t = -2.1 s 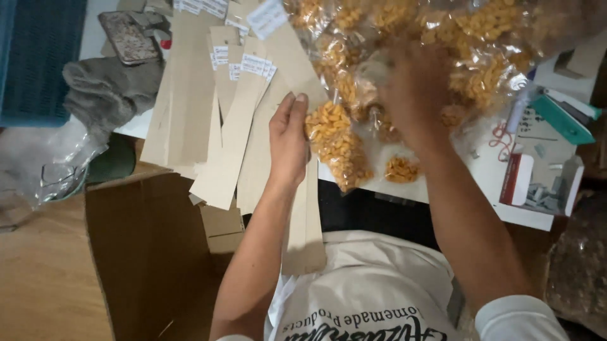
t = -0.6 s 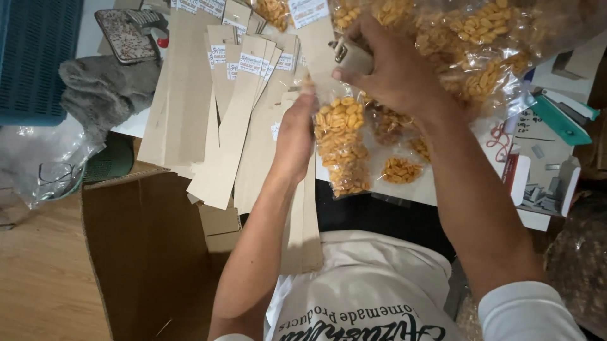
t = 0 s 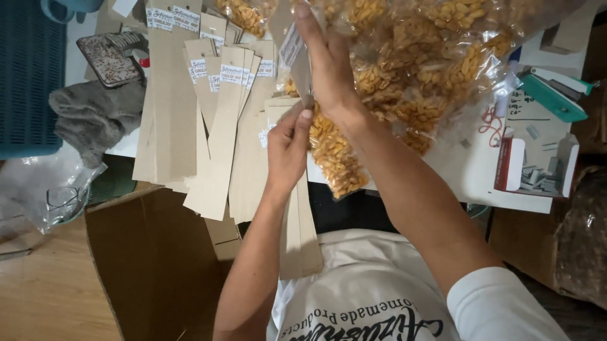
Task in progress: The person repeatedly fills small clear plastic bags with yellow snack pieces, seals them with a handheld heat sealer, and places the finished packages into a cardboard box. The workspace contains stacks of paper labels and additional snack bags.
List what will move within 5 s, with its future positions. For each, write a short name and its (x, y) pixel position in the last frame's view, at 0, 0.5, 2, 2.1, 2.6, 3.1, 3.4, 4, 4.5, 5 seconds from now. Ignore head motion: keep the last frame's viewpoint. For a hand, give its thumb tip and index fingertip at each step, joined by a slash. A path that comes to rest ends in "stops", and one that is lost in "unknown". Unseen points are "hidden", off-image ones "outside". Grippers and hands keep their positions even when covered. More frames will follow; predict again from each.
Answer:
beige handheld stapler: (340, 37) (351, 28) hidden hidden (385, 3) (320, 21) (311, 50) (404, 129) (458, 176) (403, 217)
labelled cardboard strip for snack bags: (305, 81) (281, 78) (303, 78) (307, 78) (294, 88) (303, 94) (317, 98) (79, 270) (222, 223) hidden
left hand: (308, 112)/(318, 96) (278, 98)/(273, 94) (299, 94)/(308, 118) (309, 102)/(309, 130) (276, 88)/(277, 77) (283, 83)/(303, 99) (312, 105)/(328, 97) (110, 305)/(68, 289) (269, 221)/(268, 209) (310, 252)/(279, 229)
right hand: (304, 16)/(302, 60) (359, 29)/outside outside/(307, 44) (309, 2)/(304, 46) (346, 23)/(351, 31) (288, 27)/(297, 9) (308, 8)/(300, 53) unknown

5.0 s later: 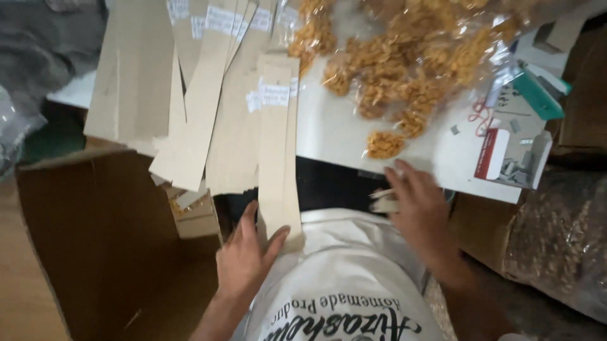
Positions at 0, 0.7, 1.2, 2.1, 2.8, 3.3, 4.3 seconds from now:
beige handheld stapler: (384, 201) (397, 150) (398, 86) (406, 30) (418, 36) (394, 59) (512, 26)
labelled cardboard strip for snack bags: (276, 152) (222, 56) (335, 5) outside outside outside (319, 8)
left hand: (287, 232)/(254, 207) (254, 192)/(250, 180) (355, 103)/(356, 73) (341, 70)/(339, 82) (323, 53)/(324, 73) (333, 47)/(313, 86) (337, 60)/(343, 50)
right hand: (401, 203)/(388, 170) (403, 140)/(399, 140) (368, 92)/(382, 85) outside/(386, 13) (439, 27)/(442, 8) (372, 37)/(378, 52) (451, 43)/(454, 39)

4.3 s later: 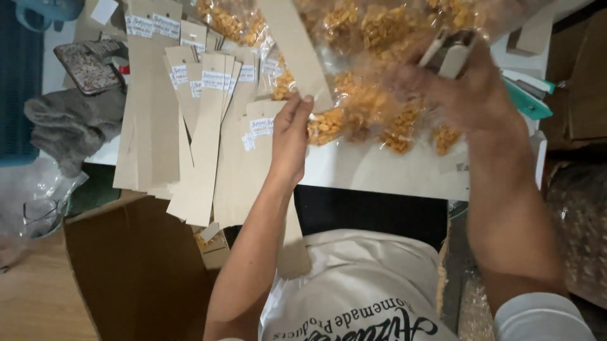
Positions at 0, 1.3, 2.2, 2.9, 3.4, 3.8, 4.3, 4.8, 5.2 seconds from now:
beige handheld stapler: (450, 53) (325, 142) (356, 67) (362, 58) (402, 81) (436, 41) (436, 27) (394, 57) (342, 84)
labelled cardboard strip for snack bags: (297, 52) (290, 57) (293, 61) (304, 61) (333, 75) (296, 69) (296, 71) (298, 73) (313, 75)
left hand: (310, 99)/(317, 88) (296, 103)/(308, 101) (304, 111)/(306, 96) (307, 108)/(301, 137) (327, 133)/(332, 127) (302, 116)/(313, 106) (303, 115)/(312, 101) (305, 114)/(311, 101) (294, 107)/(321, 104)
right hand: (399, 74)/(403, 70) (327, 118)/(331, 119) (387, 67)/(368, 34) (341, 57)/(334, 68) (375, 83)/(383, 69) (419, 40)/(435, 24) (423, 34)/(432, 23) (398, 75)/(393, 40) (326, 101)/(331, 82)

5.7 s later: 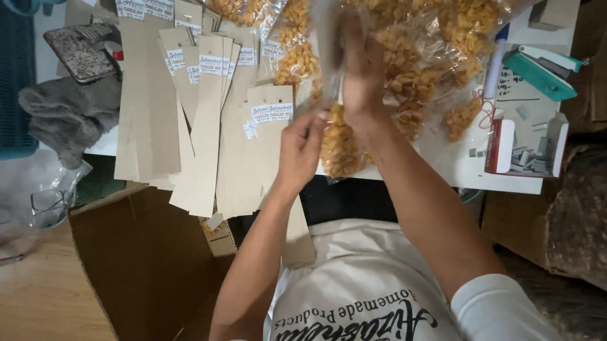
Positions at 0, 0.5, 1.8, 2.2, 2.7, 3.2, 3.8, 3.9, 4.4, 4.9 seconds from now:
beige handheld stapler: (332, 43) (452, 40) (362, 60) (364, 79) (366, 101) (367, 121) (369, 135) (367, 132) (389, 112) (443, 22)
labelled cardboard strip for snack bags: (328, 66) (312, 61) (311, 58) (308, 59) (318, 62) (272, 72) (284, 97) (287, 95) (296, 85) (298, 75)
left hand: (323, 117)/(333, 105) (308, 89)/(303, 78) (306, 93)/(324, 92) (298, 80)/(306, 68) (311, 85)/(319, 110) (242, 71)/(264, 64) (254, 72)/(264, 85) (258, 74)/(270, 85) (282, 87)/(299, 88) (283, 79)/(281, 71)
right hand: (348, 22)/(329, 60) (429, 40)/(445, 32) (343, 61)/(351, 38) (386, 80)/(362, 39) outside/(325, 23) (355, 99)/(342, 103) (355, 150)/(342, 126) (342, 151)/(344, 140) (373, 136)/(375, 93) (409, 28)/(420, 29)

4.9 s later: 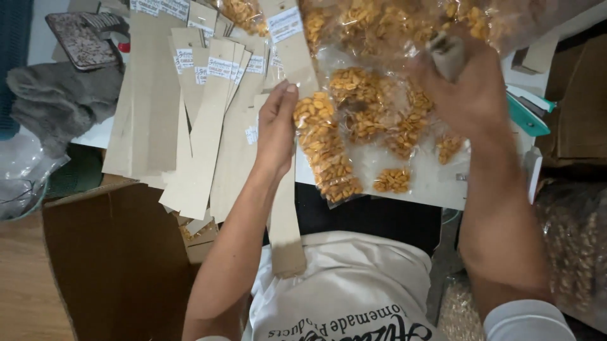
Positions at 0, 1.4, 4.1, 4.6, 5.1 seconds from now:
beige handheld stapler: (446, 55) (404, 52) hidden hidden outside
labelled cardboard strip for snack bags: (306, 87) (309, 83) (207, 216) (204, 229) (204, 229)
left hand: (293, 89)/(289, 81) (292, 78)/(289, 68) (238, 220)/(224, 222) (185, 255)/(189, 252) (278, 245)/(257, 226)
right hand: (415, 57)/(425, 58) (356, 73)/(362, 74) (416, 102)/(408, 104) unknown

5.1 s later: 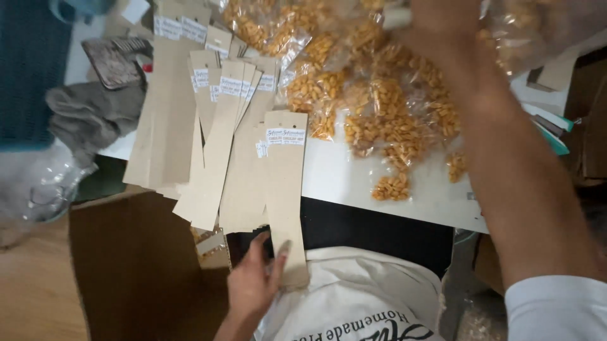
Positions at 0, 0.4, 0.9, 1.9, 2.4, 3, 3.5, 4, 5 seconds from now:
beige handheld stapler: (396, 17) (377, 57) (362, 144) (340, 109) (320, 89) (338, 129) (318, 113) (303, 107) (322, 106)
labelled cardboard strip for snack bags: (285, 197) (283, 189) (268, 183) (295, 87) (290, 85) (243, 94) (280, 88) (285, 83) (282, 92)
left hand: (283, 252)/(265, 236) (293, 234)/(270, 222) (262, 235)/(265, 244) (302, 134)/(310, 121) (290, 130)/(294, 131) (270, 146)/(271, 139) (265, 131)/(289, 134) (294, 146)/(300, 146) (291, 129)/(299, 139)
right hand: (400, 36)/(395, 4) (366, 64)/(373, 42) (371, 137)/(366, 131) (313, 120)/(322, 101) (319, 66)/(314, 81) (338, 125)/(346, 114) (302, 124)/(304, 114) (303, 74)/(292, 103) (303, 114)/(309, 118)

